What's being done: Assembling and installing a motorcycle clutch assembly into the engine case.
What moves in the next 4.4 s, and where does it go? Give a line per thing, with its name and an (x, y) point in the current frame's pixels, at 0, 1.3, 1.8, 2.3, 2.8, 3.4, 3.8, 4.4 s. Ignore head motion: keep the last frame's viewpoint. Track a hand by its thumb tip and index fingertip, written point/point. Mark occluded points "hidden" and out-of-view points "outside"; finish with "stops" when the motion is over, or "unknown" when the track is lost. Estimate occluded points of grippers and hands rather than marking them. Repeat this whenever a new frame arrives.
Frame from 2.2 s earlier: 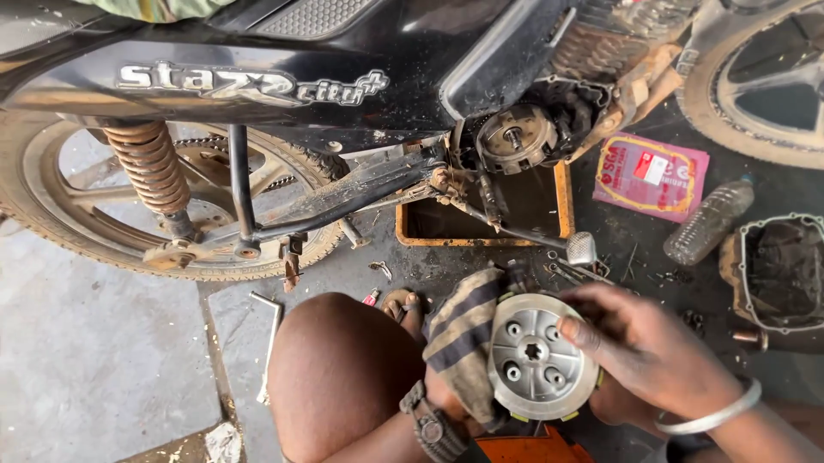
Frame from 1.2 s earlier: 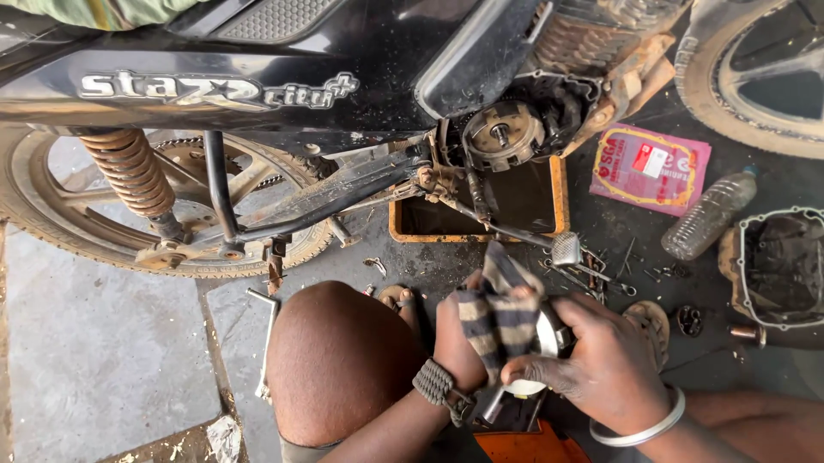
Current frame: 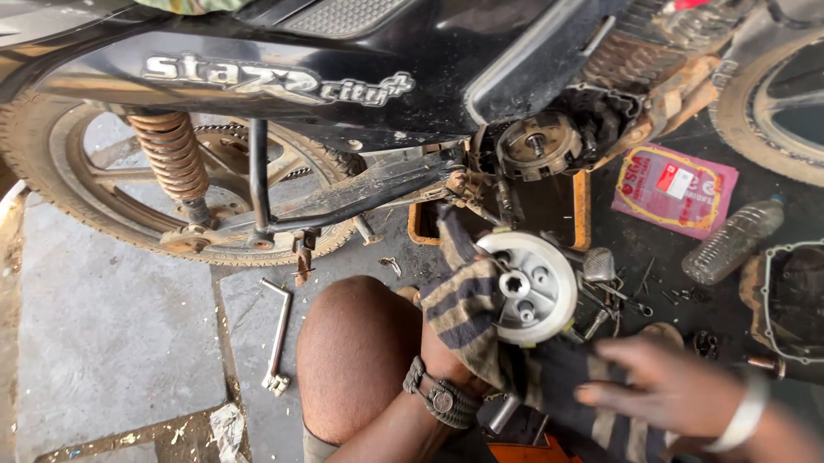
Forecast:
round silver clutch assembly: (523, 288) (519, 265) (526, 291) (627, 278) (634, 302) (547, 303) (500, 228) (524, 230)
striped cloth rag: (483, 328) (465, 300) (458, 305) hidden hidden hidden hidden hidden
left hand: (482, 281)/(495, 262) (457, 273)/(481, 263) (443, 276)/(470, 263) (389, 427)/(407, 420) outside (538, 281)/(535, 275) (478, 210)/(493, 208) (497, 212)/(512, 210)
right hand: (587, 401)/(600, 393) (524, 342)/(528, 335) (546, 323)/(543, 298) (662, 297)/(662, 252) (663, 318)/(684, 262) (584, 350)/(579, 338) (550, 367)/(549, 362) (512, 340)/(510, 328)

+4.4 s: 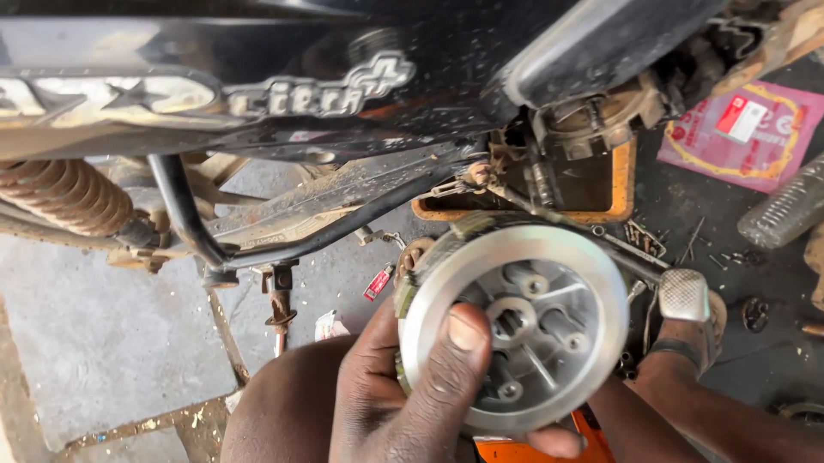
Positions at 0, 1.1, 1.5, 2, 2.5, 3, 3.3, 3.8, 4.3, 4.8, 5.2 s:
round silver clutch assembly: (512, 325) (504, 385) (547, 368) (571, 371) (603, 381) (606, 385) (614, 380) (609, 385) (609, 382) (609, 380) (610, 375)
silver bolt with blue-marked head: hidden hidden hidden (670, 441) (680, 400) (665, 391) (663, 382) (668, 381) (657, 376) (656, 373) (648, 355)
left hand: (461, 317)/(497, 267) (475, 365)/(505, 321) (513, 346)/(541, 312) (575, 394)/(567, 320) (606, 393)/(598, 339) (608, 401)/(600, 359) (600, 400)/(592, 354) (607, 404)/(606, 348) (608, 394)/(598, 343) (600, 397)/(590, 348) (596, 402)/(580, 343)
right hand: (516, 325)/(515, 310) (509, 374)/(495, 355) (517, 366)/(501, 348) outside/(640, 447) (698, 432)/(704, 393) (673, 427)/(683, 388) (671, 419)/(685, 398) (672, 413)/(691, 372) (679, 404)/(687, 373) (670, 402)/(684, 375) (668, 383)/(681, 377)

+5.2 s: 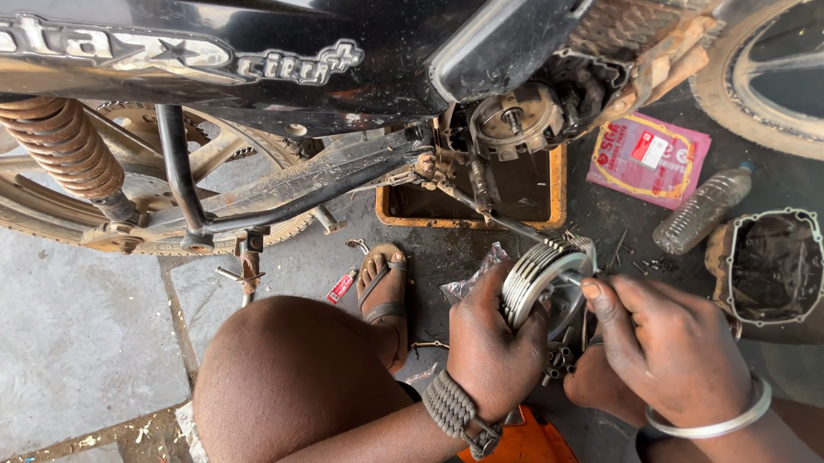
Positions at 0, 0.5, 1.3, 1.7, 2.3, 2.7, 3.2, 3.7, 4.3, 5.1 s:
silver bolt with blue-marked head: (575, 279) (581, 285) (582, 284) (580, 284) (563, 257) (577, 261) (575, 259) (574, 261) (577, 264) (586, 270)
silver bolt with blue-marked head: hidden hidden hidden hidden (594, 310) (565, 313) (560, 315) (561, 315) (567, 316) (570, 322)
left hand: (536, 310)/(524, 269) (538, 310)/(525, 268) (539, 309)/(526, 268) (539, 310)/(525, 271) (542, 277)/(537, 258) (544, 269)/(552, 264) (538, 265)/(551, 271) (539, 266)/(549, 273) (543, 267)/(550, 274) (551, 275)/(560, 277)
right hand: (589, 297)/(599, 294) (575, 309)/(603, 294) (576, 305)/(601, 283) (577, 303)/(599, 290) (616, 330)/(594, 303) (589, 331)/(573, 298) (583, 336)/(573, 307) (575, 340)/(578, 307) (566, 338)/(583, 312) (571, 340)/(588, 317)

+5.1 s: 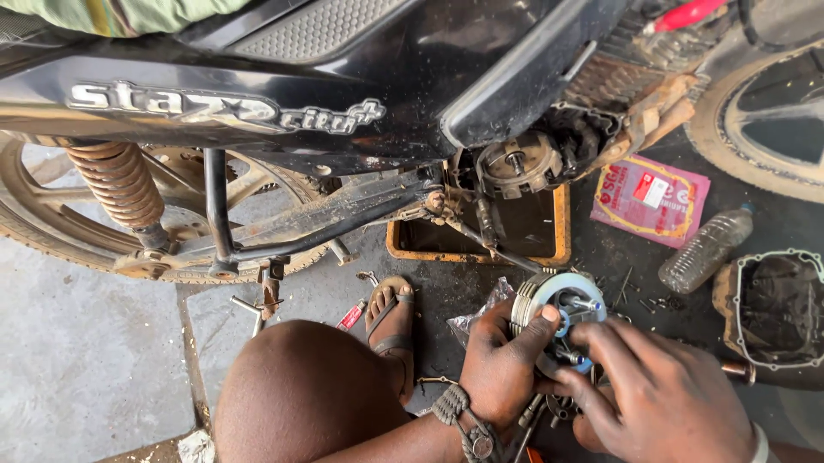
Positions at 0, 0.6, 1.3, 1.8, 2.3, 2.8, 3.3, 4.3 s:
round silver clutch assembly: (561, 319) (562, 321) (563, 321) (563, 323) (567, 328) (563, 333) (573, 340) (569, 343)
silver bolt with blue-marked head: (585, 306) (586, 305) (586, 306) (587, 305) (592, 304) (588, 310) (603, 327) (601, 337)
silver bolt with blue-marked head: (572, 356) (571, 356) (570, 356) (568, 357) (575, 356) (569, 364) (572, 379) (562, 381)
left hand: (551, 310)/(560, 312) (552, 308)/(561, 312) (549, 311)/(559, 313) (549, 310)/(564, 312) (542, 305)/(563, 321) (531, 298)/(562, 315) (549, 315)/(569, 318) (548, 313)/(559, 296)
right hand: (573, 375)/(589, 352) (574, 380)/(592, 358) (574, 381)/(587, 350) (574, 377)/(579, 346) (578, 372)/(585, 345) (584, 372)/(585, 351) (580, 387)/(582, 364) (577, 402)/(602, 365)

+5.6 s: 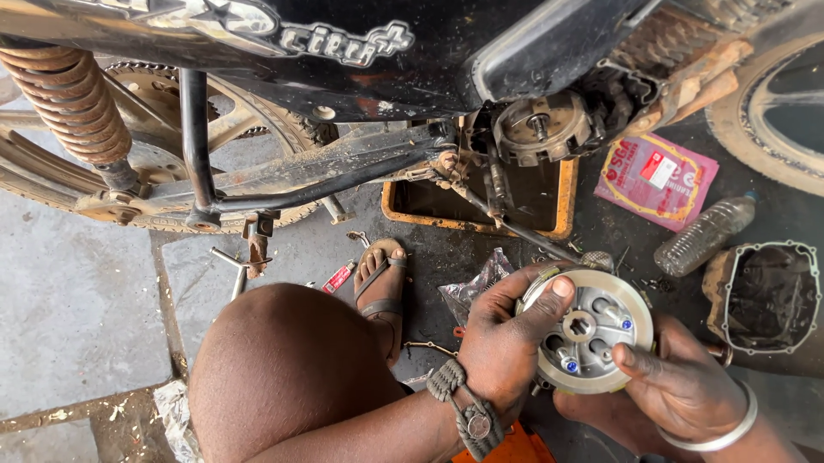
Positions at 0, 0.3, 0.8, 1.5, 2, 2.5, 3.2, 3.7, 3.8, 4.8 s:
round silver clutch assembly: (583, 329) (584, 323) (590, 326) (586, 295) (582, 301) (566, 295) (564, 292) (608, 252) (637, 249) (588, 202)
silver bolt with blue-marked head: (621, 320) (622, 320) (628, 324) (617, 289) (621, 303) (602, 299) hidden hidden hidden hidden
silver bolt with blue-marked head: (569, 363) (573, 360) (574, 362) (562, 318) (561, 317) (544, 308) (550, 316) hidden hidden hidden
left hand: (566, 284)/(579, 276) (566, 285)/(577, 271) (569, 284)/(581, 275) (564, 272)/(577, 276) (568, 274)/(575, 279) (555, 261)/(560, 266) (562, 269)/(559, 263) (616, 283)/(603, 228) (626, 287)/(615, 228) (564, 222)/(580, 225)
right hand: (619, 345)/(576, 314) (605, 341)/(577, 311) (607, 359)/(582, 319) (605, 331)/(592, 297) (617, 320)/(616, 292) (606, 316)/(605, 288) (587, 310)/(612, 307) (638, 279)/(614, 298) (667, 274)/(636, 285) (611, 235)/(586, 239)

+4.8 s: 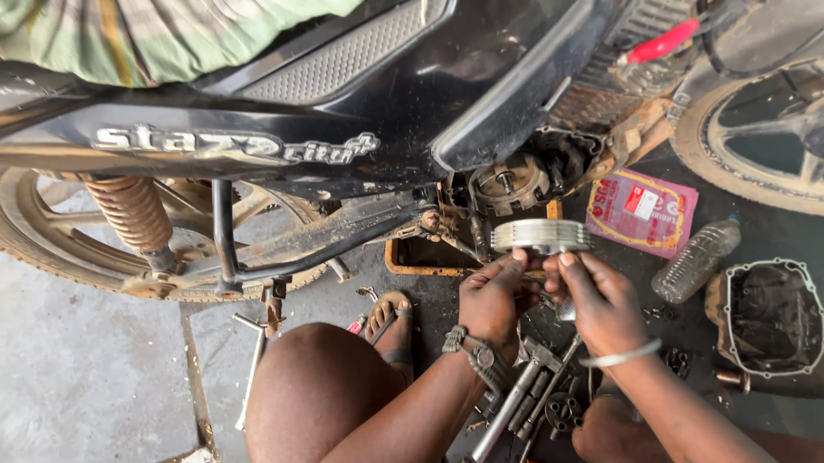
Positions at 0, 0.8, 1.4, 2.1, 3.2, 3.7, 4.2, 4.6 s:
round silver clutch assembly: (541, 237) (518, 197) (516, 188) stops
left hand: (522, 255)/(536, 257) (503, 212)/(515, 223) (509, 192)/(522, 206) (505, 202)/(515, 214) (508, 195)/(516, 219) (513, 195)/(516, 218) (509, 196)/(514, 217) (500, 197)/(513, 222)
right hand: (566, 262)/(547, 268) (538, 219)/(530, 232) (536, 210)/(527, 228) (536, 212)/(526, 227) (539, 200)/(532, 230) (541, 200)/(531, 230) (544, 194)/(532, 229) (535, 194)/(532, 226)

